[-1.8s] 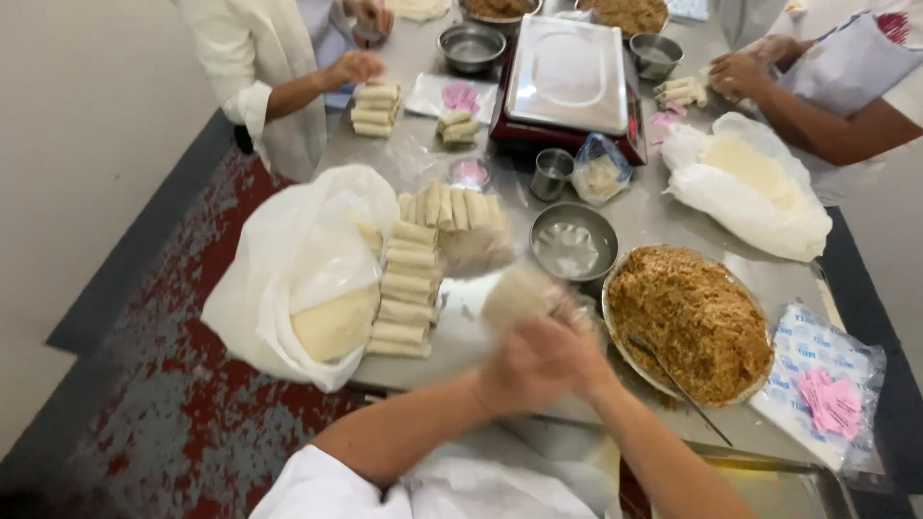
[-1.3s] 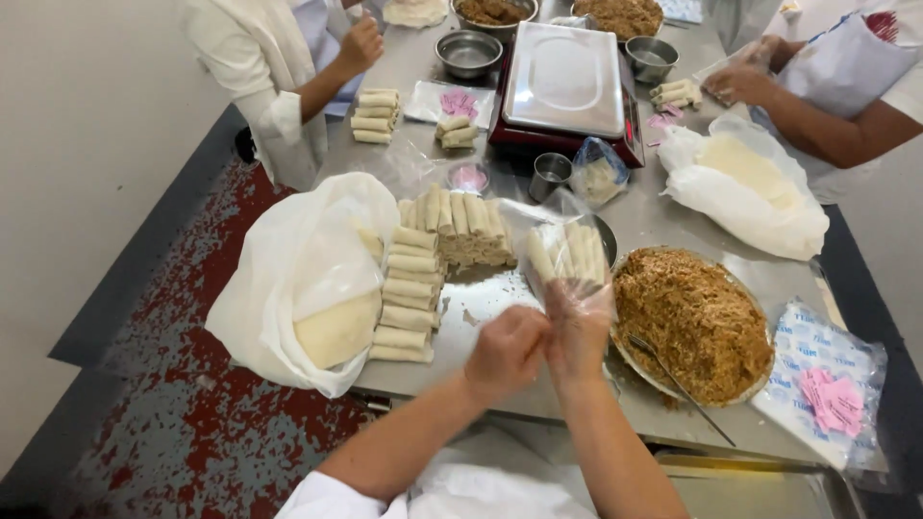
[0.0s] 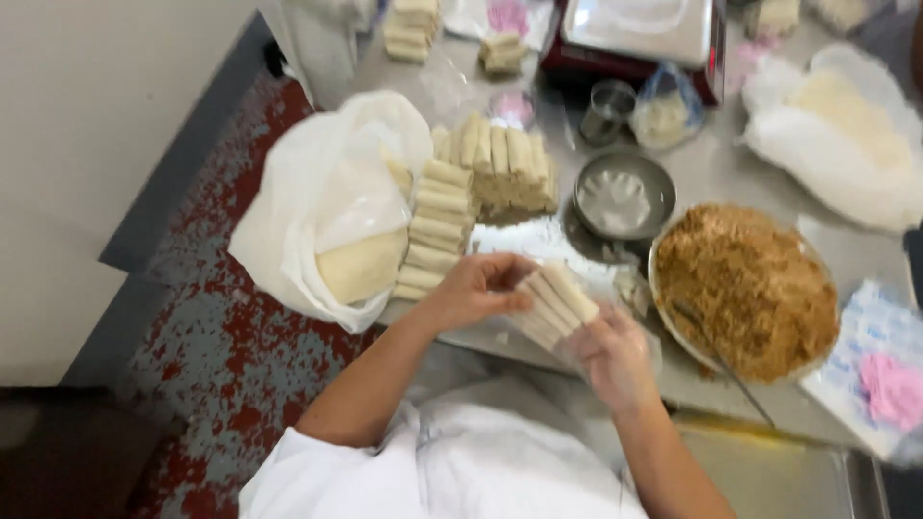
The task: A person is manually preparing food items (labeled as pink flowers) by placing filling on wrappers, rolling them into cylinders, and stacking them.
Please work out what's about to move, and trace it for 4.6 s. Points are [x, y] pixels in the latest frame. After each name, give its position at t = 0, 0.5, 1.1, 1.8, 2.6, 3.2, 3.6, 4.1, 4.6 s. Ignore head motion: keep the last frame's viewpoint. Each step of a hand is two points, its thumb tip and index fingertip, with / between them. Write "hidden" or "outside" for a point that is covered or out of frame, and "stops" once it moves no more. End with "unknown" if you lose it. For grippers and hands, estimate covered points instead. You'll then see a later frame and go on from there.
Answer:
clear plastic bag of spring rolls: [560, 307] [531, 316] [533, 312] [513, 280] [471, 281] stops
bunch of spring rolls: hidden hidden hidden hidden [439, 227] [430, 221] [423, 221] [372, 231] [416, 239]
left hand: [542, 306]/[541, 278] [493, 277]/[504, 256] [513, 290]/[545, 268] [485, 269]/[516, 246] [444, 282]/[442, 256] [412, 223]/[422, 208] [427, 227]/[419, 209] [371, 234]/[363, 224] [412, 242]/[412, 223]
right hand: [589, 317]/[587, 304] [581, 352]/[566, 338] [536, 378]/[519, 361] [514, 337]/[496, 317] [451, 214]/[446, 199] [436, 235]/[448, 205] [431, 237]/[439, 210] [447, 234]/[442, 220] [433, 234]/[441, 206]

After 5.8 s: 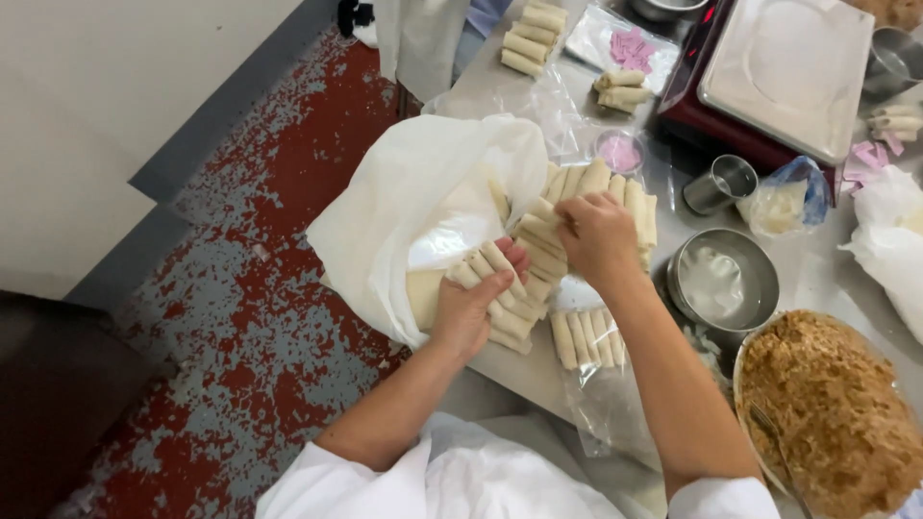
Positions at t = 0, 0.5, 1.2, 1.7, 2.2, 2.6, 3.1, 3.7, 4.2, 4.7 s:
clear plastic bag of spring rolls: [591, 352] [591, 352] [591, 352] [591, 352] [591, 352] [591, 352] [591, 352] [591, 352] [605, 360] [607, 365]
bunch of spring rolls: [483, 270] [504, 269] [490, 267] [501, 264] [466, 254] [494, 274] [557, 305] [698, 491] [611, 502] [657, 464]
left hand: [518, 274]/[508, 241] [528, 286]/[519, 259] [522, 273]/[506, 251] [520, 277]/[507, 251] [492, 265]/[472, 249] [519, 286]/[504, 260] [553, 284]/[553, 279] [625, 483]/[583, 454] [609, 451]/[587, 450] [608, 462]/[594, 464]
right hand: [564, 227]/[560, 213] [535, 279]/[541, 252] [547, 244]/[548, 232] [538, 272]/[546, 247] [540, 269]/[542, 251] [553, 270]/[568, 241] [585, 327]/[601, 285] outside/[743, 474] outside/[619, 458] [634, 492]/[695, 457]

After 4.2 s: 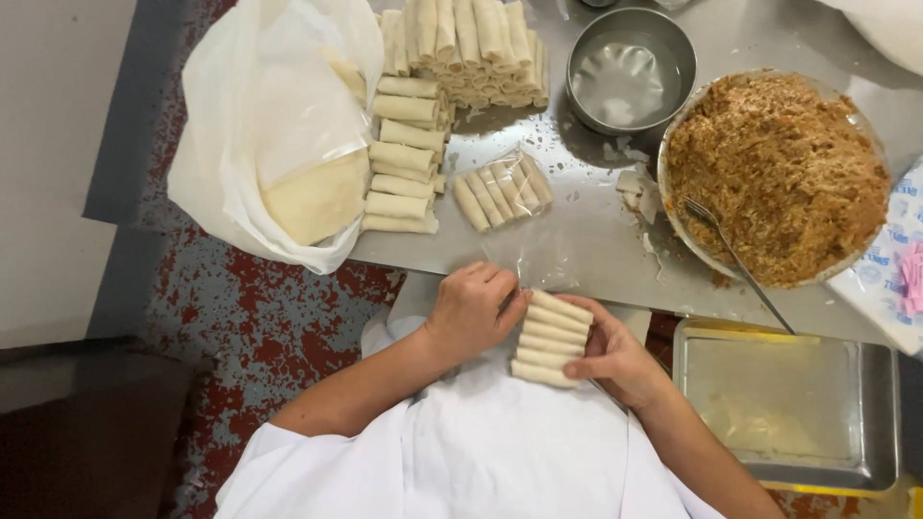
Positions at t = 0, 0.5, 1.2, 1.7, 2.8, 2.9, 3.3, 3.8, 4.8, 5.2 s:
clear plastic bag of spring rolls: [508, 205] [515, 211] [521, 217] [515, 227] [520, 218] [516, 217] [520, 215] stops
bunch of spring rolls: [552, 339] [590, 290] [549, 258] [532, 259] [525, 245] [521, 245] [525, 243] stops
left hand: [526, 292]/[507, 299] [536, 304]/[523, 310] [540, 300]/[529, 307] [480, 260]/[474, 266] [514, 289]/[515, 282] [503, 299]/[503, 292] [519, 292]/[507, 297] [528, 289]/[512, 298] [518, 295]/[503, 301] [519, 290]/[511, 295]
right hand: [558, 382]/[560, 298] [576, 323]/[633, 271] [559, 288]/[590, 243] [581, 316]/[588, 265] [562, 297]/[588, 287] [541, 288]/[563, 253] [553, 301]/[565, 303] [563, 270]/[564, 275] outside [887, 279]/[906, 280]

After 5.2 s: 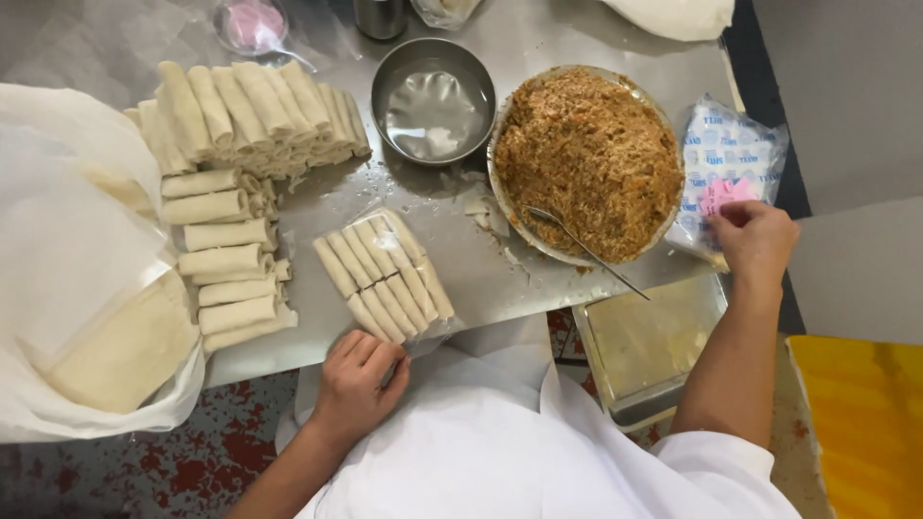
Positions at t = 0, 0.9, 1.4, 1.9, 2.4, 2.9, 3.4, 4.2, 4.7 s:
clear plastic bag of spring rolls: [384, 277] [377, 289] [364, 286] [374, 284] [611, 390] [704, 286] [683, 295] stops
bunch of spring rolls: [399, 304] [395, 313] [378, 309] [388, 309] hidden hidden hidden hidden hidden
small pink label: [717, 211] [593, 321] [396, 322] [396, 300] [583, 352] [726, 279] [712, 293] stops
rectangular metal tray: [652, 343] [652, 343] [652, 343] [652, 343] [652, 343] [652, 343] [682, 342] [664, 367] [641, 341]
left hand: [405, 354]/[399, 362] [417, 363]/[413, 358] [415, 384]/[400, 360] [376, 349]/[367, 319] [355, 329]/[355, 312] [374, 310]/[374, 307] [380, 309]/[383, 308] [382, 327]/[383, 322] [370, 328]/[371, 322]
right hand: [708, 215]/[721, 211] [618, 338]/[602, 330] [434, 372]/[418, 315] [447, 344]/[457, 315] [685, 341]/[664, 334] [678, 296]/[690, 283] [674, 394]/[704, 392] [634, 307]/[644, 308] [562, 299]/[572, 281]

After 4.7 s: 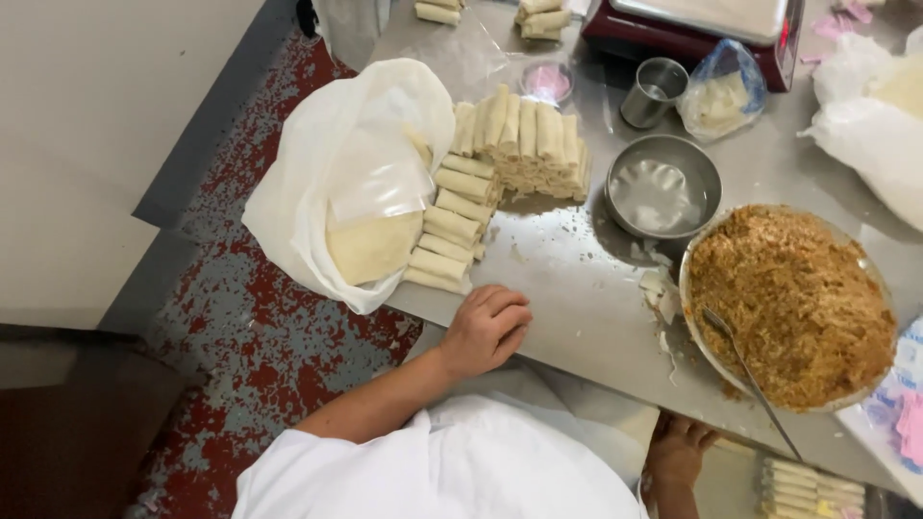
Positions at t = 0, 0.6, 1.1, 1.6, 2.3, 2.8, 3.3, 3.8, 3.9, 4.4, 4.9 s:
rectangular metal tray: [764, 483] [721, 463] [721, 463] [721, 463] [721, 463] [721, 463] [721, 463] hidden hidden hidden hidden
empty clear plastic bag: [382, 187] [385, 196] [441, 265] [466, 274] [544, 242] [559, 261] [548, 290] [541, 283] stops
left hand: [526, 323]/[527, 319] [373, 234]/[367, 236] [511, 306]/[493, 300] [507, 294]/[496, 303] [535, 325]/[526, 326] [576, 325]/[564, 305] [484, 204]/[474, 218] [515, 101]/[491, 97] [506, 104]/[489, 101] [479, 103]/[483, 94] [495, 121]/[488, 103]
right hand: [664, 420]/[681, 411] [826, 443]/[818, 426] [497, 334]/[481, 321] [522, 327]/[517, 320] [538, 270]/[553, 235] [612, 261]/[622, 221] [653, 388]/[641, 383] [537, 123]/[552, 106] [529, 137]/[546, 107] [532, 126]/[554, 99] [519, 146]/[534, 118]

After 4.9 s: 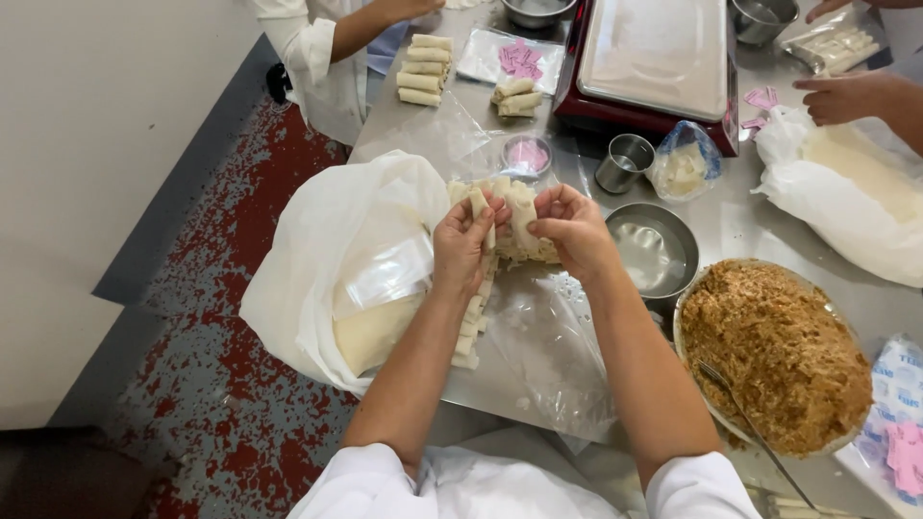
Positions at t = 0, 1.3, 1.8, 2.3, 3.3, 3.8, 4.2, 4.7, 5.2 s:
bunch of spring rolls: [502, 215] [493, 225] [460, 236] [488, 239] [449, 233] [479, 243] [474, 244] [468, 252] [518, 286]
left hand: [495, 207]/[486, 189] [505, 229]/[496, 214] [487, 226]/[479, 214] [515, 250]/[504, 225] [470, 242]/[459, 238] [499, 247]/[485, 238] [498, 251]/[482, 243] [490, 260]/[475, 252] [536, 291]/[520, 280]
right hand: [522, 231]/[533, 204] [505, 241]/[510, 214] [523, 189]/[525, 171] [527, 235]/[540, 213] [503, 193]/[506, 177] [510, 250]/[515, 223] [507, 255]/[499, 233] [566, 215]/[564, 197] [550, 308]/[561, 274]

